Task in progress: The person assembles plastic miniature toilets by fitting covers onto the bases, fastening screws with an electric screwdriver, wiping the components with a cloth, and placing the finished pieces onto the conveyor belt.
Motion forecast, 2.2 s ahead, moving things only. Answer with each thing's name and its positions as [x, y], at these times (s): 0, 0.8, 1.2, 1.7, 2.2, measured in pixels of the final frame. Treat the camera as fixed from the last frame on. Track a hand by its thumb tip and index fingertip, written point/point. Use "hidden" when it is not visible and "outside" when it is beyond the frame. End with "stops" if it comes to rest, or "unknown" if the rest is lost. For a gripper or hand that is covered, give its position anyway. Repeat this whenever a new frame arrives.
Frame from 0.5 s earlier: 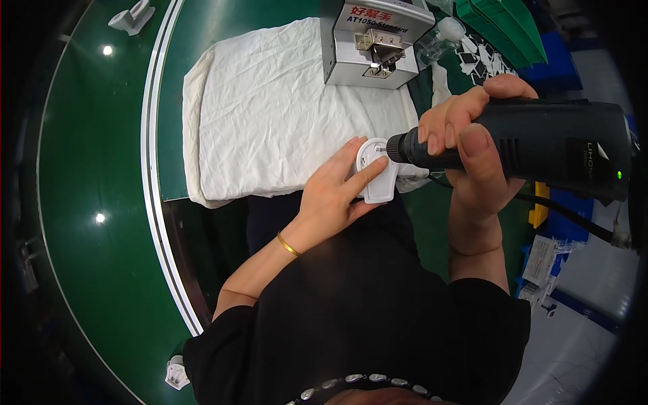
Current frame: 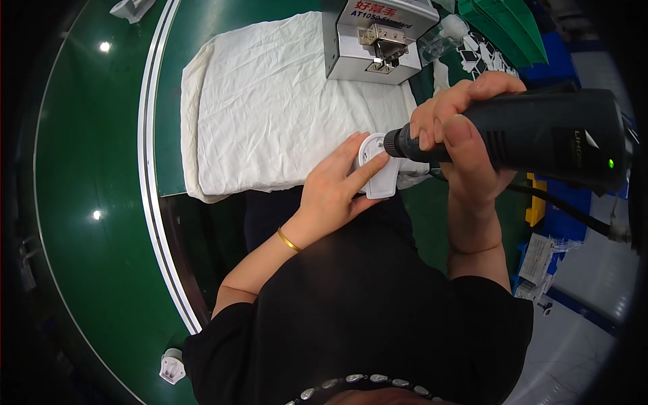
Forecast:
white plastic miniature toilet: [378, 167] [376, 165] [377, 164] [354, 160] [108, 96]
black electric screwdriver: [506, 134] [504, 127] [512, 98] [456, 95] [467, 95]
left hand: [373, 196]/[386, 156] [375, 195]/[383, 154] [373, 188]/[393, 158] [313, 175]/[340, 154] [117, 103]/[106, 112]
right hand: [440, 124]/[470, 77] [420, 122]/[442, 86] [508, 73]/[508, 64] [448, 76]/[450, 70] [464, 83]/[471, 69]

